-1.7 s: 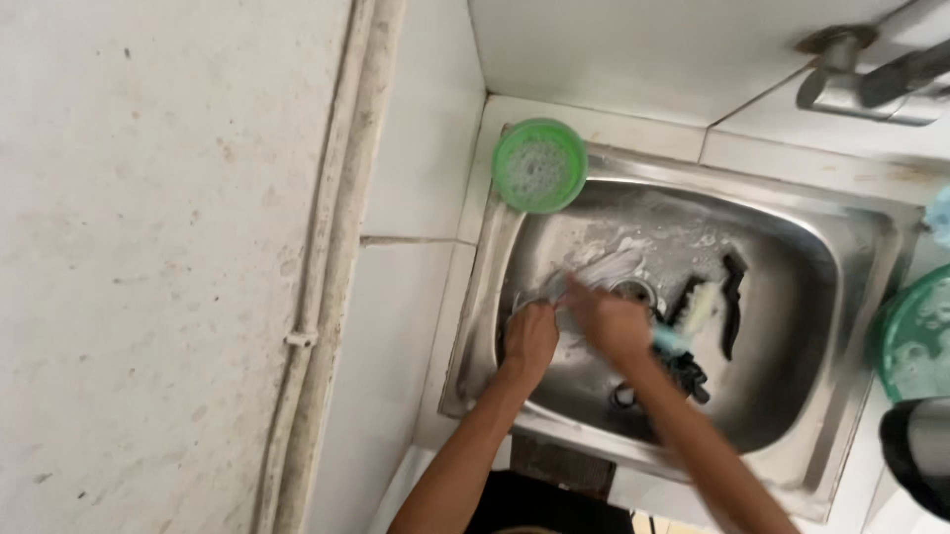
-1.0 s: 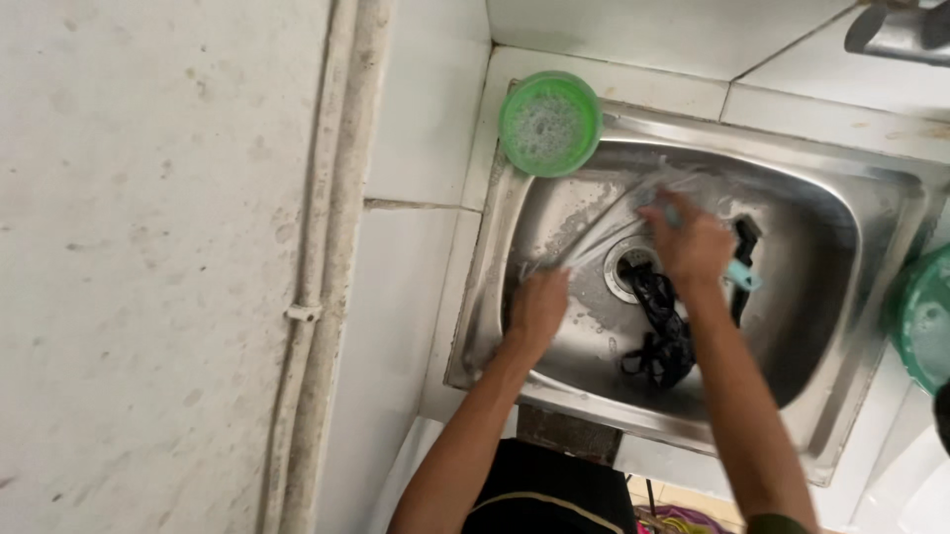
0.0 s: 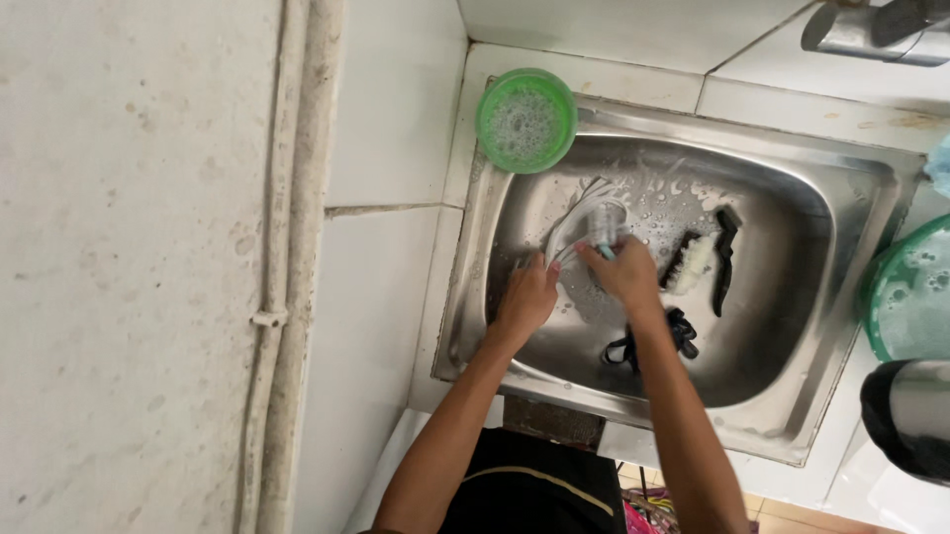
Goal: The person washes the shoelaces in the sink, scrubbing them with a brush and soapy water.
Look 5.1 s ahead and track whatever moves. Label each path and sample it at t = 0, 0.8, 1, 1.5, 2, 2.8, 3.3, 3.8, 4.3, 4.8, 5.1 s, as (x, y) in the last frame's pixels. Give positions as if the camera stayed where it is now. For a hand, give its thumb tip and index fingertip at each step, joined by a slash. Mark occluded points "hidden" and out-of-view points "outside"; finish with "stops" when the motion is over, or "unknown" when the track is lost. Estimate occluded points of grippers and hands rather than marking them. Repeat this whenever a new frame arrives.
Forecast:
white shoelaces: (567, 231) (566, 204) (577, 233) (560, 238) (554, 236) (561, 230) (569, 228) (566, 229) (573, 220) (568, 220) (564, 226)
light blue scrub brush: (609, 252) (583, 257) (657, 224) (628, 242) (627, 238) (636, 248) (654, 250) (641, 230) (603, 279) (657, 226) (651, 213)
left hand: (554, 264)/(543, 264) (540, 274)/(537, 285) (539, 282)/(538, 293) (541, 277)/(537, 294) (539, 277)/(537, 292) (538, 275)/(532, 294) (542, 267)/(537, 285) (542, 270)/(539, 286) (537, 271)/(534, 286) (543, 280)/(540, 293) (540, 279)/(538, 296)
right hand: (578, 249)/(609, 256) (539, 248)/(541, 230) (602, 195)/(612, 177) (589, 231)/(594, 215) (579, 232)/(590, 222) (595, 238)/(604, 229) (597, 232)/(615, 230) (592, 216)/(604, 197) (565, 256)/(575, 240) (612, 220)/(623, 206) (611, 207)/(619, 200)

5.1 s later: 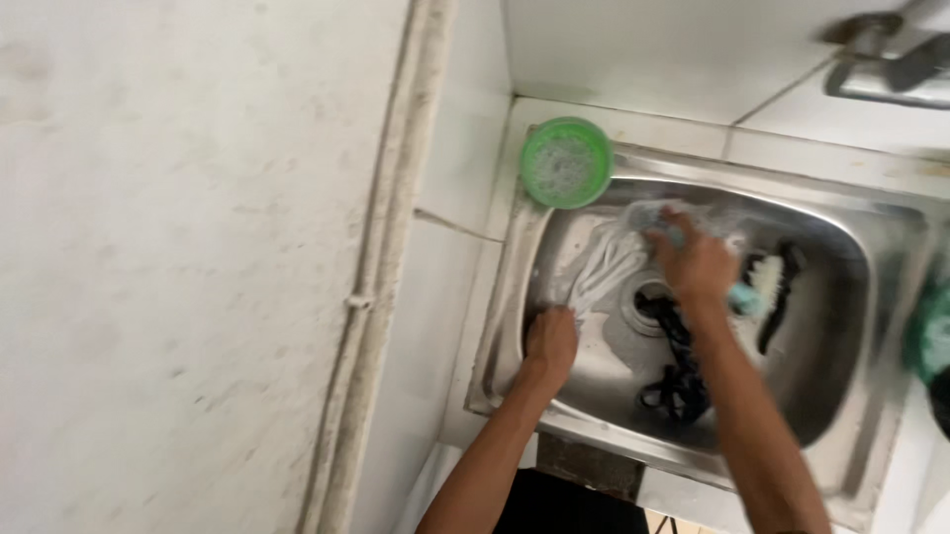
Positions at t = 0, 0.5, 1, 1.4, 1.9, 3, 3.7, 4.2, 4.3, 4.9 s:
light blue scrub brush: (693, 257) (629, 322) (708, 273) (667, 293) (693, 279) (690, 295) (636, 310) (700, 269) (685, 287) (698, 273)
right hand: (653, 250)/(661, 244) (624, 307)/(627, 303) (649, 246)/(665, 235) (617, 284)/(630, 270) (639, 272)/(643, 251) (625, 290)/(651, 286) (605, 294)/(606, 274) (654, 254)/(670, 244) (617, 280)/(646, 285) (642, 275)/(653, 267)

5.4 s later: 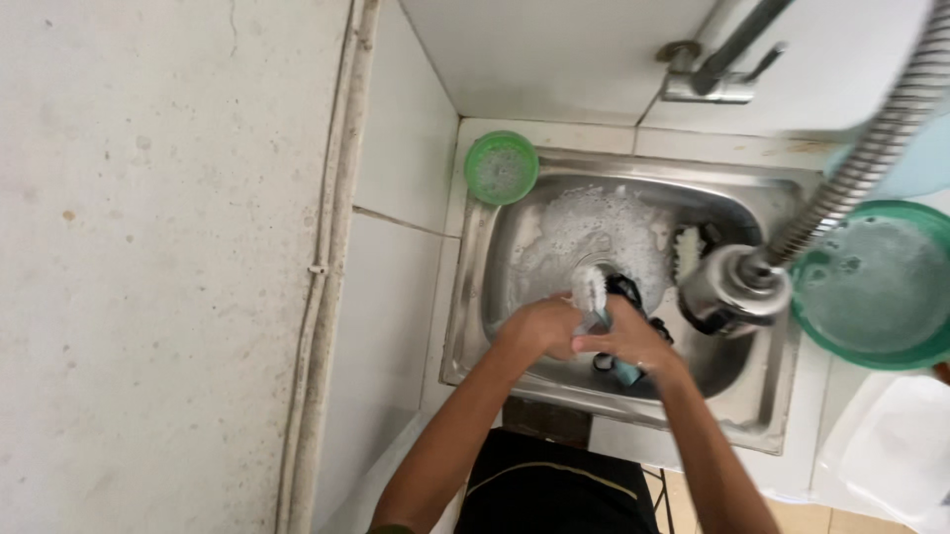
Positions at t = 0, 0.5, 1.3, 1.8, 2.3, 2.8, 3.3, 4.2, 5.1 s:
white shoelaces: (561, 291) (590, 272) (590, 271) (579, 273) (567, 268) (540, 268) (544, 276) (601, 230) (562, 266)
light blue scrub brush: (603, 319) (598, 331) (723, 334) (854, 355) (560, 310) (600, 277) (631, 268) (691, 260) (659, 259)
left hand: (575, 349)/(564, 338) (613, 288)/(597, 281) (580, 313)/(562, 316) (579, 312)/(568, 312) (534, 305)/(533, 312) (531, 308)/(531, 321) (535, 305)/(536, 320) (615, 243)/(607, 242) (533, 318)/(530, 328)
right hand: (566, 339)/(575, 300) (590, 289)/(583, 304) (701, 297)/(706, 286) (816, 306)/(842, 295) (536, 299)/(540, 285) (563, 279)/(570, 273) (594, 251)/(614, 252) (688, 252)/(710, 235) (612, 251)/(619, 234)

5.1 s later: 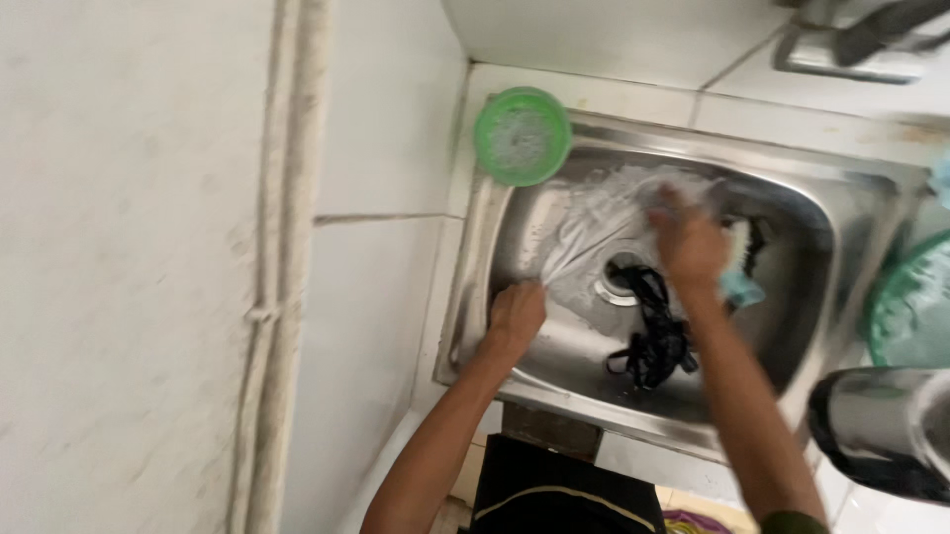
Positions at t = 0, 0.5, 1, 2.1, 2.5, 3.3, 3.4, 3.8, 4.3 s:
light blue scrub brush: (701, 245) (661, 244) (609, 284) (626, 276) (612, 271) (658, 262) (696, 247) (695, 261) (595, 292)
right hand: (645, 230)/(655, 210) (612, 241)/(629, 231) (583, 265)/(592, 261) (583, 261)/(596, 261) (582, 250)/(592, 248) (616, 247)/(630, 241) (639, 221)/(647, 215) (635, 226)/(651, 215) (558, 273)/(574, 263)

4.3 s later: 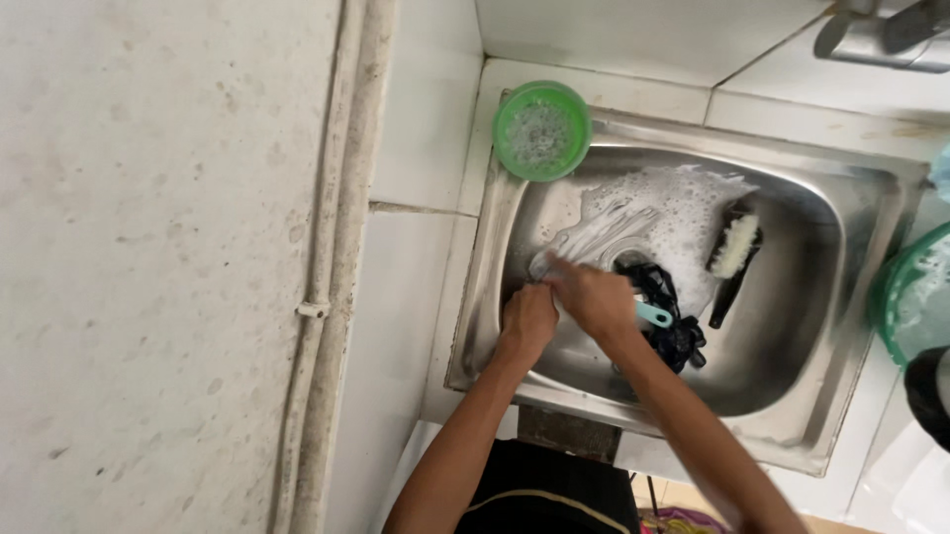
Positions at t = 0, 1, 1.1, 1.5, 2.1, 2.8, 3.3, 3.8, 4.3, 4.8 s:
white shoelaces: (597, 239) (578, 243) (598, 238) (587, 239) (590, 232) (578, 236) (589, 246) (584, 248) (582, 245) (625, 333)
light blue scrub brush: (600, 292) (666, 250) (617, 305) (623, 296) (682, 230) (680, 232) (689, 226) (613, 316) (670, 254) (660, 328)
left hand: (546, 300)/(544, 317) (550, 308)/(547, 326) (550, 303)/(545, 322) (546, 296)/(541, 314) (547, 300)/(543, 319) (543, 314)/(539, 326) (543, 314)/(540, 323) (544, 313)/(542, 323) (541, 311)/(540, 328) (638, 365)/(619, 374)
right hand: (562, 273)/(576, 263) (617, 234)/(627, 212) (579, 277)/(584, 258) (581, 270)/(587, 259) (631, 210)/(637, 199) (629, 223)/(636, 205) (624, 209)/(628, 188) (582, 286)/(586, 273) (633, 245)/(633, 222) (589, 344)/(605, 288)

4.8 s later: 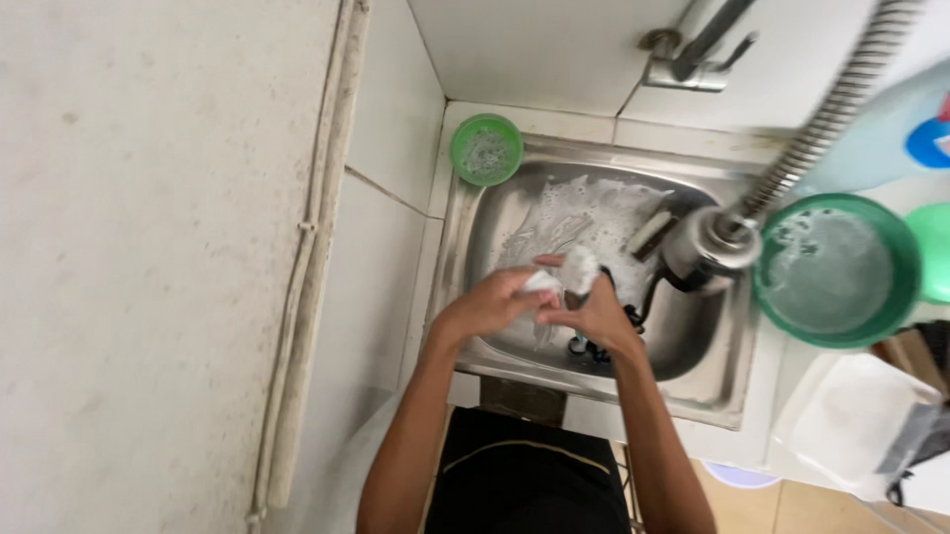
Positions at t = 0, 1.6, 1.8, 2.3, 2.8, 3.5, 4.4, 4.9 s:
white shoelaces: (543, 276) (530, 249) (548, 244) (535, 258) (540, 254) (524, 245) (525, 239) (519, 246)
light blue scrub brush: (588, 294) (577, 265) (552, 291) (601, 242) (591, 240) (579, 243) (563, 271) (574, 227)
left hand: (552, 297)/(542, 309) (528, 271)/(521, 277) (517, 291)/(516, 301) (513, 291)/(510, 300) (515, 273)/(520, 284) (517, 275)/(521, 278) (513, 299)/(511, 312) (511, 300)/(511, 311)
right hand: (532, 306)/(547, 268) (552, 253)/(556, 243) (511, 271)/(516, 261) (555, 235)/(567, 236) (561, 221)/(573, 219) (541, 233)/(566, 223) (540, 261)/(541, 256) (535, 231)/(539, 222)

